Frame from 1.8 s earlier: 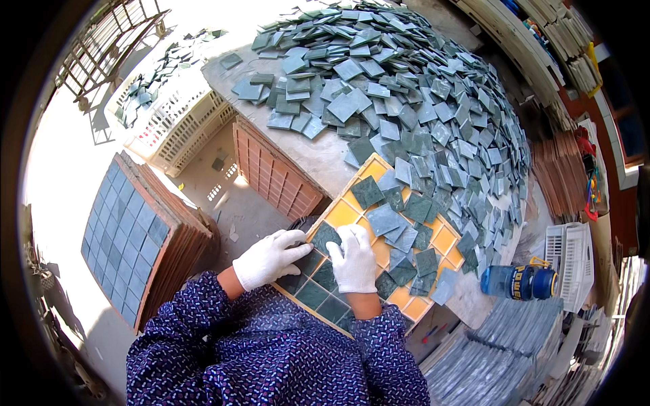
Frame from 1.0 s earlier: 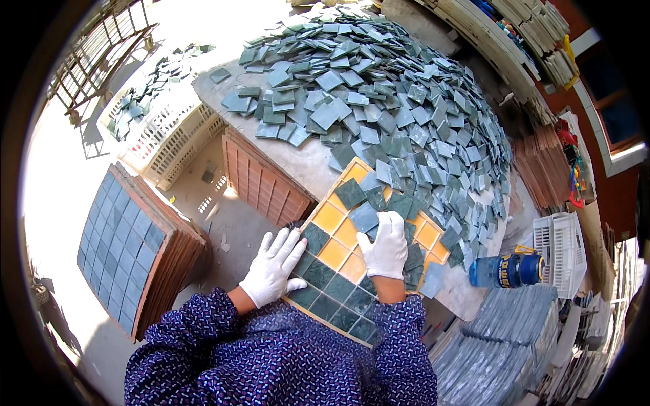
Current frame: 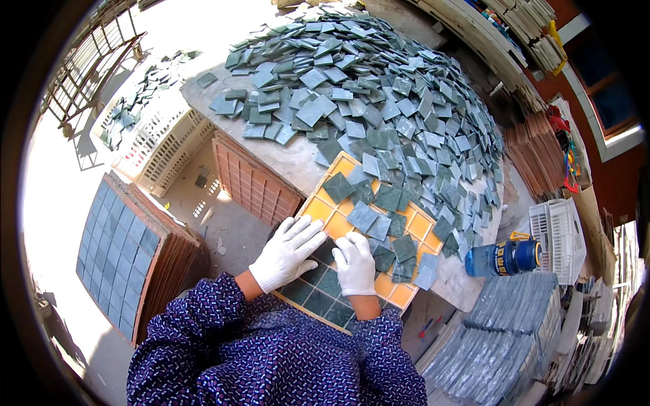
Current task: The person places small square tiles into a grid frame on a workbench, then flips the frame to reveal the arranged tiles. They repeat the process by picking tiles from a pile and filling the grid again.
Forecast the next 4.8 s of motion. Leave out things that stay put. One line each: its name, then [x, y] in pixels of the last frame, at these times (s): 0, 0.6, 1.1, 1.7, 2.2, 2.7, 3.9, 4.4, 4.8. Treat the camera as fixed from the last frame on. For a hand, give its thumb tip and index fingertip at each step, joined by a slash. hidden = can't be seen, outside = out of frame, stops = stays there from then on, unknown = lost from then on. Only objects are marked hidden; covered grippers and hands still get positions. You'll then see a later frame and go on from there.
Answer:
grey-green square tile: [363, 216] [360, 248] [354, 259] [346, 262] stops
dark green square tile: [338, 187] [338, 187] [343, 191] [338, 195] [312, 213] [323, 216] [319, 211] stops
grey-green square tile: [379, 227] [379, 227] [379, 227] [379, 227] [379, 227] [379, 227] [374, 231] [332, 242] [327, 253]
left hand: [311, 266]/[325, 233] [287, 280]/[296, 250] [333, 206]/[352, 181] [329, 206]/[345, 181] [305, 229]/[323, 197] [313, 225]/[327, 201] [215, 113]/[213, 100] [287, 237]/[289, 222] [311, 267]/[323, 239]
right hand: [336, 248]/[339, 239] [356, 263]/[372, 238] [354, 271]/[363, 254] [348, 269]/[355, 254] [342, 272]/[356, 251] [341, 268]/[350, 249] [372, 248]/[383, 223] [343, 237]/[343, 226] [355, 242]/[361, 228]

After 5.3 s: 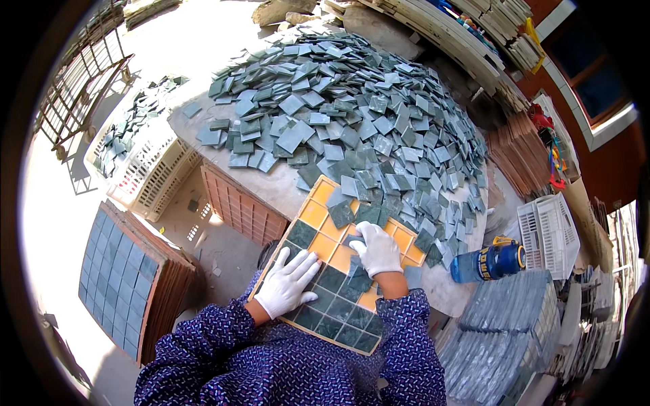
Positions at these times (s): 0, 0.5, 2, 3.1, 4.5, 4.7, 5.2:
grey-green square tile: [351, 240] [358, 268] [372, 311] hidden hidden hidden hidden
dark green square tile: [388, 268] [388, 268] [388, 268] [388, 268] [388, 268] [385, 279] [391, 292]
left hand: [317, 297]/[317, 262] [303, 272]/[315, 249] [325, 266]/[338, 243] [286, 270]/[288, 261] [346, 277]/[364, 253] [343, 277]/[360, 256] [360, 285]/[369, 258]
right hand: [354, 245]/[359, 230] [354, 280]/[365, 264] [383, 312]/[383, 306] [329, 282]/[337, 268] [384, 294]/[403, 269] [380, 292]/[394, 269] [379, 307]/[396, 287]

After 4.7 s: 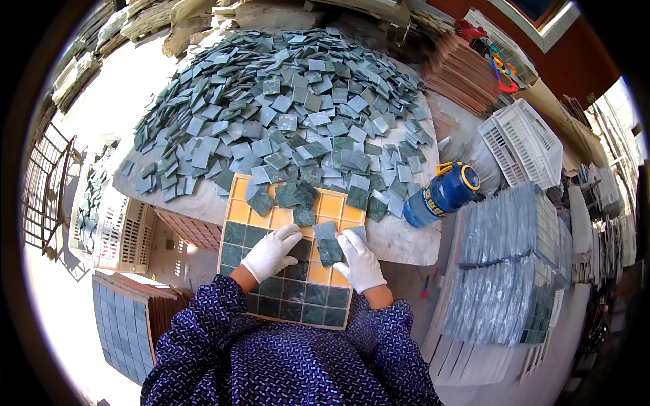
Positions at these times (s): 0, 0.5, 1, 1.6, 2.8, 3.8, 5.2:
dark green square tile: [330, 250] [335, 261] [116, 198] hidden hidden hidden hidden
light blue-grey square tile: [357, 235] [357, 235] [357, 235] [357, 235] [357, 235] [357, 235] [345, 252]
grey-green square tile: [325, 231] [325, 231] [325, 231] [328, 233] [326, 250] stops
dark green square tile: hidden [333, 251] [333, 251] [329, 261] [359, 250] [343, 276] [343, 276]
left hand: [293, 260]/[300, 235] [306, 263]/[305, 235] [120, 215]/[118, 210] [320, 251]/[323, 225] [317, 255]/[322, 243] [304, 263]/[303, 246] [291, 292]/[293, 275]
right hand: [337, 263]/[340, 236] [336, 279]/[345, 254] [338, 281]/[346, 262] [335, 274]/[334, 248] [360, 265]/[366, 241] [343, 291]/[347, 281] [343, 266]/[342, 253]

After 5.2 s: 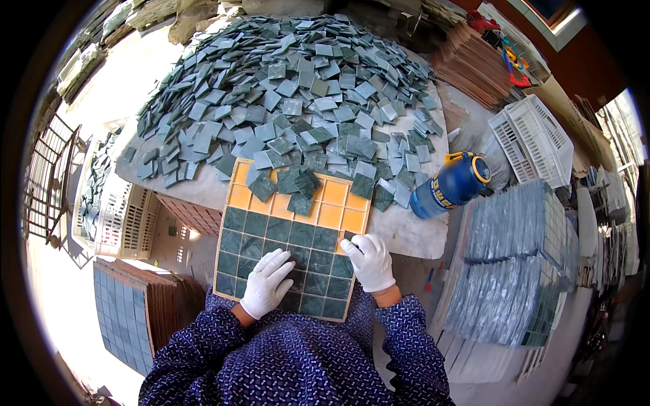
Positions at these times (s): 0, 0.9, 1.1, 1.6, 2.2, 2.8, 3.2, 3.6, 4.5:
dark green square tile: [363, 186] [363, 186] [362, 186] [353, 221] hidden hidden hidden hidden hidden
dark green square tile: [300, 203] [300, 203] [300, 203] [314, 209] [333, 216] hidden hidden hidden hidden
dark green square tile: hidden hidden hidden hidden hidden [306, 205] [306, 205] [304, 205] [330, 217]
left hand: [291, 282]/[294, 264] [350, 283]/[354, 246] [351, 273]/[356, 236] [311, 201]/[303, 173] [325, 228]/[333, 195] [272, 239]/[269, 222] [282, 253]/[282, 238] [282, 246]/[281, 234] [324, 224]/[328, 205]
right hand: [345, 256]/[345, 242] [369, 210]/[373, 198] [362, 198]/[373, 178] [357, 231]/[363, 210] [340, 232]/[343, 203] [335, 228]/[336, 210] [323, 226]/[337, 188] [300, 217]/[314, 190] [354, 214]/[363, 190]

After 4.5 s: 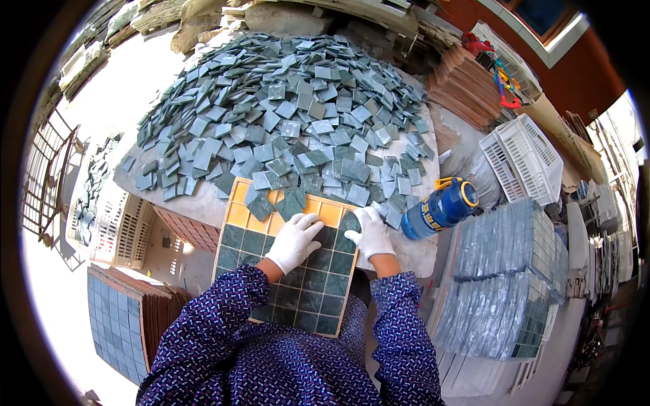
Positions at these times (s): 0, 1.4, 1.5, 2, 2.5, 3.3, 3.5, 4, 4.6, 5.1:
dark green square tile: [260, 207] [260, 207] [261, 207] [267, 214] [287, 227] hidden hidden hidden hidden hidden
dark green square tile: [288, 208] [297, 207] [300, 208] [329, 235] hidden hidden hidden hidden hidden hidden
dark green square tile: hidden hidden hidden [300, 197] [301, 196] [332, 215] [329, 214] hidden hidden hidden
light blue-grey square tile: hidden hidden hidden [260, 194] [260, 194] [260, 194] [260, 194] [260, 194] [277, 202] [287, 223]
left hand: [319, 243]/[323, 225] [213, 197]/[210, 185] [256, 217]/[249, 196] [274, 226]/[267, 204] [288, 240]/[287, 216] [305, 242]/[311, 223] [316, 255]/[312, 227] [282, 226]/[276, 205] [277, 214]/[275, 190] [282, 234]/[284, 214]
right hand: [348, 234]/[357, 211] [296, 221]/[310, 196] [300, 222]/[314, 197] [335, 243]/[337, 224] [305, 211]/[308, 183] [338, 223]/[341, 207] [333, 225]/[337, 213] [284, 188]/[304, 171] [321, 217]/[323, 198] [297, 230]/[298, 208]

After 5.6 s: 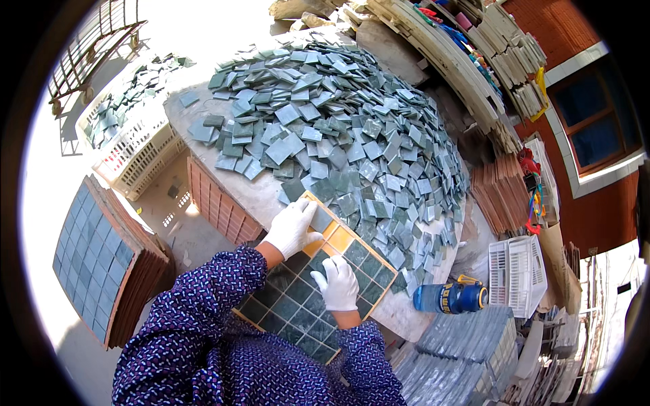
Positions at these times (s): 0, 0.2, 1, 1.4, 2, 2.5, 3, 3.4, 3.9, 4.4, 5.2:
light blue-grey square tile: [320, 219] [323, 219] [309, 248] hidden hidden hidden hidden hidden hidden hidden hidden
dark green square tile: hidden hidden hidden [354, 218] [343, 233] [341, 239] [341, 239] hidden hidden hidden hidden
dark green square tile: hidden hidden hidden hidden hidden hidden [358, 204] [299, 227] hidden hidden hidden
dark green square tile: hidden hidden hidden hidden hidden hidden hidden hidden [349, 198] [342, 193] [307, 210]
left hand: [316, 233]/[314, 206] [319, 232]/[318, 204] [300, 259]/[312, 241] [303, 254]/[315, 238] [295, 274]/[302, 249] [332, 276]/[331, 240] [324, 300]/[328, 268] [287, 282]/[288, 250] [305, 256]/[300, 221] unknown
right hand: [313, 273]/[326, 262] [327, 256]/[339, 251] [339, 259]/[344, 255] [346, 219]/[354, 212] [342, 242]/[352, 222] [367, 219]/[380, 209] [348, 211]/[366, 199] [299, 234]/[308, 214] [346, 197]/[354, 190] [337, 189]/[342, 184] [335, 199]/[338, 188]

